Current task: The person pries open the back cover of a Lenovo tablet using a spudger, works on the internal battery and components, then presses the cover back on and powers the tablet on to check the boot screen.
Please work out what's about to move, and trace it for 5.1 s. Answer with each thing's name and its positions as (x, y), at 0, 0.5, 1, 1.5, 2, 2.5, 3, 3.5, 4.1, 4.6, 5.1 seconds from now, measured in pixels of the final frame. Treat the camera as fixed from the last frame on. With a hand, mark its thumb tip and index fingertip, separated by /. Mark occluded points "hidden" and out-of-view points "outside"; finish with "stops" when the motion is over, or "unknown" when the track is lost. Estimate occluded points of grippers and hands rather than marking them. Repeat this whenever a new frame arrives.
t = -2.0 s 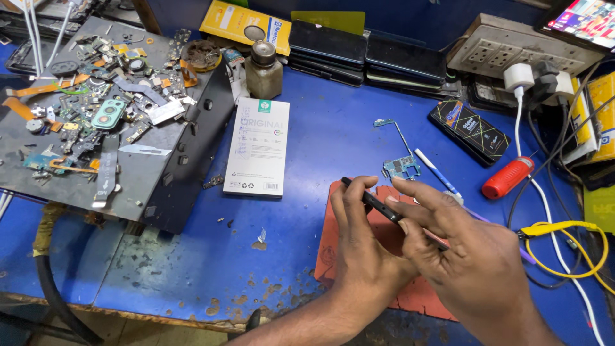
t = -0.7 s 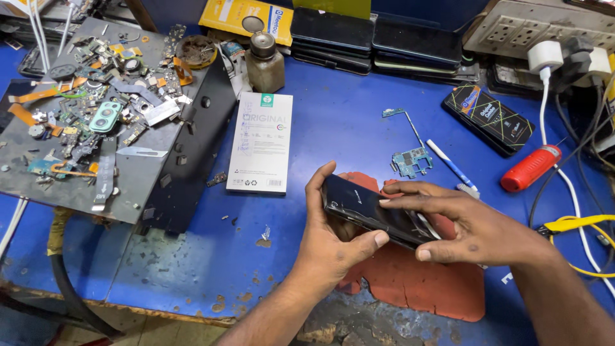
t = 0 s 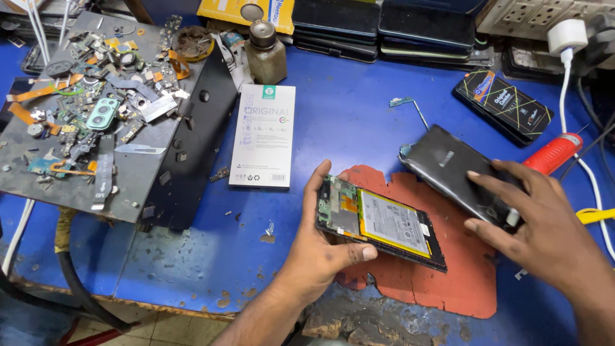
Lenovo tablet: (381, 222) (405, 233) (397, 236) (391, 234) (392, 234) (373, 229) (381, 232) (378, 227) (379, 232) (385, 234) (391, 233)
black Lenovo back cover: (461, 179) (483, 193) (483, 193) (483, 193) (483, 193) (483, 193) (474, 185) (497, 185) (487, 168) (497, 174) (497, 174)
metal tweezers: (450, 223) (450, 223) (450, 223) (450, 223) (450, 223) (450, 223) (450, 223) (450, 223) (450, 223) (490, 203) (512, 207)
left hand: (375, 254)/(325, 165) (401, 271)/(360, 178) (379, 273)/(349, 187) (357, 257)/(345, 190) (359, 259)/(344, 192) (326, 232)/(323, 186) (339, 243)/(330, 194) (331, 266)/(341, 208) (336, 265)/(343, 209) (343, 270)/(346, 209) (342, 266)/(349, 212)
right hand: (470, 229)/(476, 177) (443, 290)/(437, 230) (424, 288)/(412, 227) (404, 276)/(413, 251) (403, 266)/(408, 256) (606, 239)/(610, 229) (470, 222)/(479, 165) (500, 226)/(496, 170) (483, 209)/(494, 163) (484, 215)/(484, 204) (512, 219)/(515, 207)

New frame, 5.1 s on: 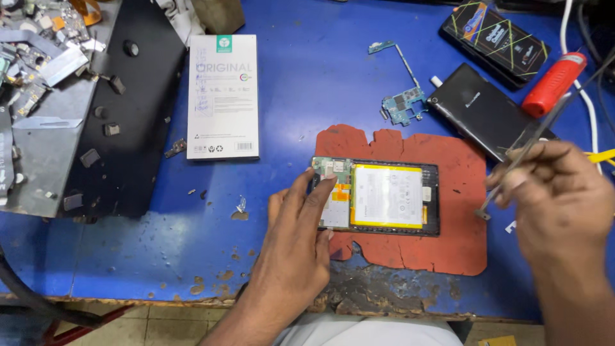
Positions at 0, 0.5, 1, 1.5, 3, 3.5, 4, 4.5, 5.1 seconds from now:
metal tweezers: (527, 152) (435, 258) (426, 255) (412, 270) (449, 248) (417, 256) (381, 259) (367, 251) (366, 255)
left hand: (324, 236)/(328, 177) (334, 234)/(333, 193) (330, 235)/(333, 215) (326, 236)/(332, 215) (315, 231)/(320, 217) (324, 273)/(335, 240) (321, 271)/(331, 238) (319, 239)/(319, 214) (325, 230)/(324, 201)
right hand: (506, 169)/(509, 155) (405, 258)/(409, 248) (396, 256)/(400, 243) (384, 263)/(386, 250) (423, 248)/(435, 235) (399, 262)/(400, 246) (363, 243)/(367, 223) (354, 236)/(363, 226) (360, 244)/(359, 227)

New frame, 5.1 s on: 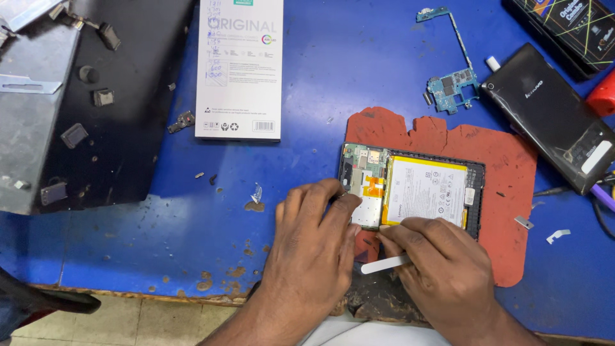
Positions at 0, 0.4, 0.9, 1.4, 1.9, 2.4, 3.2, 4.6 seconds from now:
metal tweezers: (396, 261) (394, 262) (449, 257) (417, 280) (413, 276) (391, 268) (389, 268) (423, 292)
right hand: (388, 247)/(390, 229) (394, 247)/(392, 229) (427, 228)/(434, 220) (399, 252)/(399, 230) (390, 249)/(394, 228) (387, 236)/(396, 226) (387, 235)/(398, 225) (413, 254)/(411, 233)

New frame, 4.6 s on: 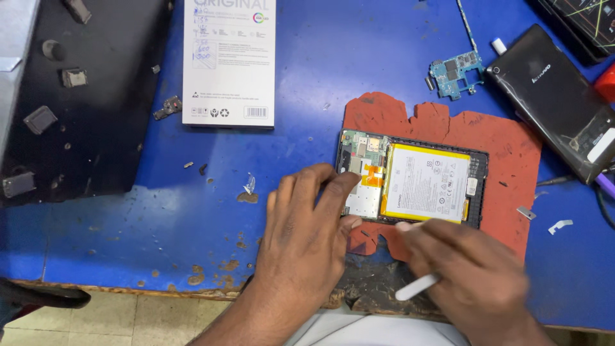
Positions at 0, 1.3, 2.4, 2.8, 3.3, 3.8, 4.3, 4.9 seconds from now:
Lenovo tablet: (411, 180) (410, 180) (424, 153) (497, 86) (459, 130) (487, 158) stops
metal tweezers: (423, 284) (586, 224) (586, 224) (586, 224) (586, 224) hidden hidden hidden
left hand: (348, 220)/(351, 177) (332, 224)/(344, 173) (373, 167)/(382, 131) outside (495, 91)/(457, 55) (504, 143)/(465, 91) (513, 151)/(474, 98) (512, 152)/(477, 99)
right hand: (412, 245)/(411, 223) (427, 227)/(427, 160) (450, 197)/(451, 154) (528, 130)/(550, 93) (466, 168)/(478, 139) (532, 147)/(516, 129) (529, 161)/(523, 150) (525, 166)/(521, 160)

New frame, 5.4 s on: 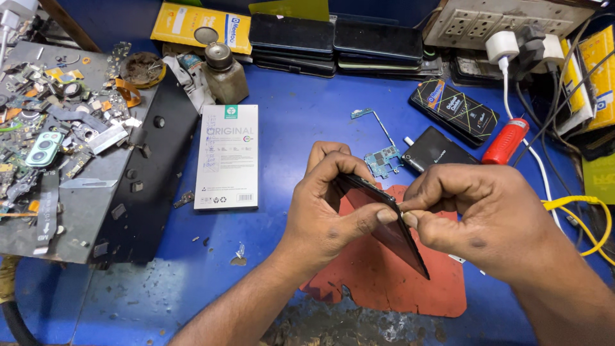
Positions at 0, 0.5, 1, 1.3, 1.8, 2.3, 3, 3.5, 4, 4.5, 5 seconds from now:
Lenovo tablet: (387, 221) (386, 220) (386, 221) (387, 221) (386, 222) (386, 222) (384, 218) (383, 212) (375, 212) (373, 213) (373, 220)
left hand: (392, 214)/(369, 181) (390, 212)/(371, 182) (392, 214)/(370, 181) (392, 215)/(371, 181) (392, 216)/(371, 182) (391, 216)/(370, 181) (386, 204)/(366, 176) (358, 173)/(357, 150) (361, 176)/(363, 161) (360, 174)/(363, 160) (350, 167)/(352, 171)
right hand: (419, 224)/(415, 220) (421, 221)/(415, 217) (411, 219)/(419, 219) (417, 223)/(420, 222) (416, 223)/(417, 221) (412, 222)/(415, 221) (420, 220)/(407, 200) (402, 229)/(392, 221) (392, 230)/(381, 224) (391, 228)/(381, 224) (388, 234)/(379, 229)

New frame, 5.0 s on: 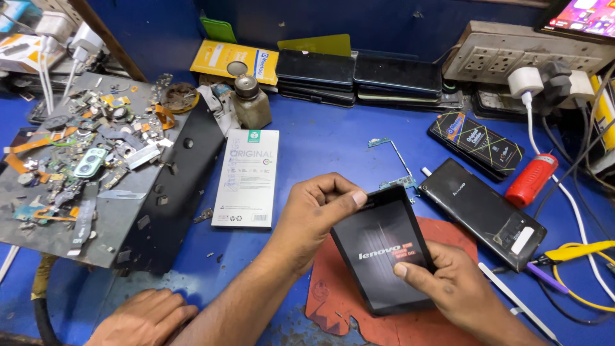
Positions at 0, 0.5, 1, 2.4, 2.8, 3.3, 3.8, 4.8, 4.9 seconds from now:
Lenovo tablet: (384, 252) (402, 234) (496, 188) (479, 194) (456, 202) (412, 217) (399, 204) (406, 218) (407, 218)
left hand: (361, 197)/(363, 200) (337, 172)/(368, 185) (357, 266)/(363, 264) (353, 225)/(367, 218) (363, 176)/(370, 168) (395, 227)/(395, 211) (387, 215)/(385, 203) (346, 182)/(384, 170) (340, 178)/(384, 168)
right hand: (400, 269)/(392, 262) (419, 250)/(414, 241) (501, 209)/(491, 198) (482, 215)/(481, 207) (461, 223)/(459, 212) (427, 247)/(417, 227) (416, 251)/(403, 227) (453, 242)/(436, 215) (453, 240)/(435, 214)

